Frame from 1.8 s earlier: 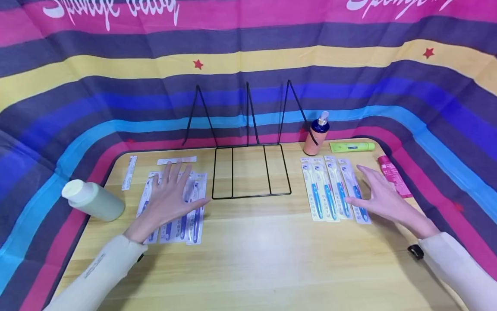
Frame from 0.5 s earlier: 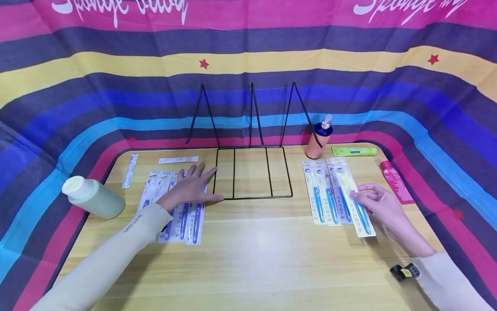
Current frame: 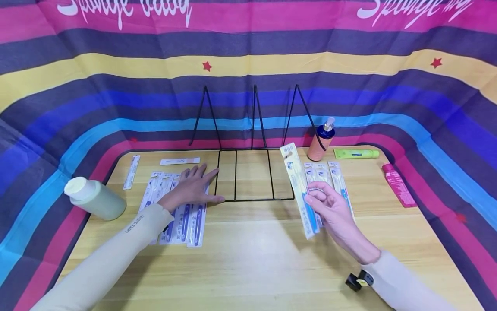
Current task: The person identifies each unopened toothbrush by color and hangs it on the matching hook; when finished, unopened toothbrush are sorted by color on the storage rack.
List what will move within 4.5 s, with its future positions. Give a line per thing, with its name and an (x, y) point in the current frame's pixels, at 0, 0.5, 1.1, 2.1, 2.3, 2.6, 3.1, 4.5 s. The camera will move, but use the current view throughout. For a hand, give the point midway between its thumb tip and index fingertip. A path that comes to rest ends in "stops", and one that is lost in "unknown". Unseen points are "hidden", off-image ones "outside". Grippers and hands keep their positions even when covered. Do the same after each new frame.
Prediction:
packaged blue toothbrush: (300, 191) (279, 164) (263, 149) (254, 114) stops
packaged blue toothbrush: (341, 189) (341, 189) (341, 189) (341, 189) (341, 189) (341, 189) (345, 195) (297, 176)
right hand: (308, 194) (287, 173) (265, 161) (275, 133) (297, 145) (332, 164) (349, 191) (301, 191)

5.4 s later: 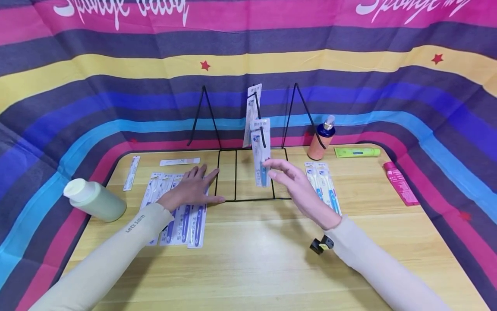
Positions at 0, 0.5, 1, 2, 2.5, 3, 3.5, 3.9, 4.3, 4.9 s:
packaged blue toothbrush: (262, 153) (256, 128) (254, 124) stops
packaged blue toothbrush: (330, 193) (330, 193) (330, 193) (336, 194) (341, 196) (332, 189) (295, 168) (270, 165) (261, 153) (257, 136)
right hand: (266, 168) (257, 142) (280, 151) (338, 195) (344, 197) (333, 193) (299, 184) (278, 182) (267, 168) (262, 155)

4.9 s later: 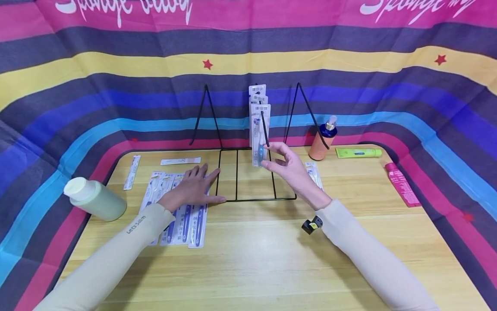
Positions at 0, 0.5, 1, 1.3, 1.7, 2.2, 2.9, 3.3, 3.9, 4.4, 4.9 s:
packaged blue toothbrush: (315, 181) (315, 181) (320, 196) (322, 201) (306, 192) (285, 164) (265, 156) (261, 147) stops
right hand: (264, 155) (309, 172) (321, 196) (321, 198) (308, 193) (292, 177) (269, 169) (265, 160) (285, 175) (291, 182) unknown

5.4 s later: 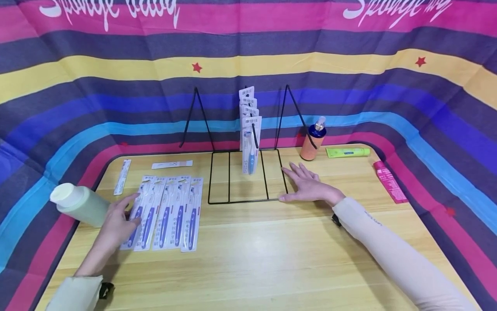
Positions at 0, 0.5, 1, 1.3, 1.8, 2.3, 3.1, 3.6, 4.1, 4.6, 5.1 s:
packaged purple toothbrush: (137, 213) (133, 208) (136, 183) (154, 179) (178, 184) (184, 176) (195, 125) (200, 118) stops
left hand: (132, 208) (125, 205) (127, 185) (142, 186) (168, 196) (175, 186) (187, 135) (189, 125) (164, 144) (150, 198) (144, 207)

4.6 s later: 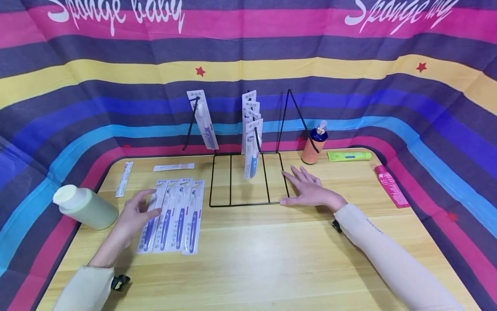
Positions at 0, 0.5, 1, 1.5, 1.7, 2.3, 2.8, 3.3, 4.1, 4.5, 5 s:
packaged purple toothbrush: (152, 218) (145, 215) (140, 194) (157, 180) (167, 188) (188, 180) (196, 151) (198, 131) (200, 126) stops
left hand: (152, 200) (146, 209) (132, 191) (149, 187) (159, 198) (180, 189) (189, 159) (193, 139) (170, 173) (166, 203) (163, 205)

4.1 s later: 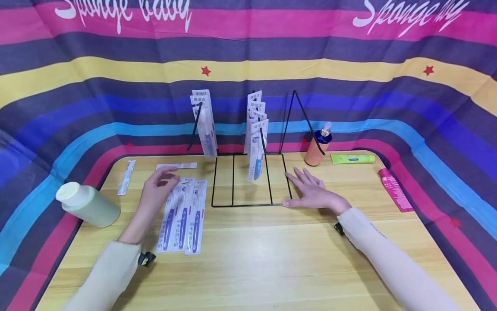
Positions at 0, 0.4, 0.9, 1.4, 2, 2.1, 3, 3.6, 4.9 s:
packaged purple toothbrush: (169, 216) (169, 216) (166, 215) (161, 204) (170, 174) (173, 177) (193, 177) (199, 146) (205, 132)
left hand: (173, 172) (168, 203) (166, 205) (155, 194) (162, 178) (166, 184) (185, 187) (193, 154) (180, 197)

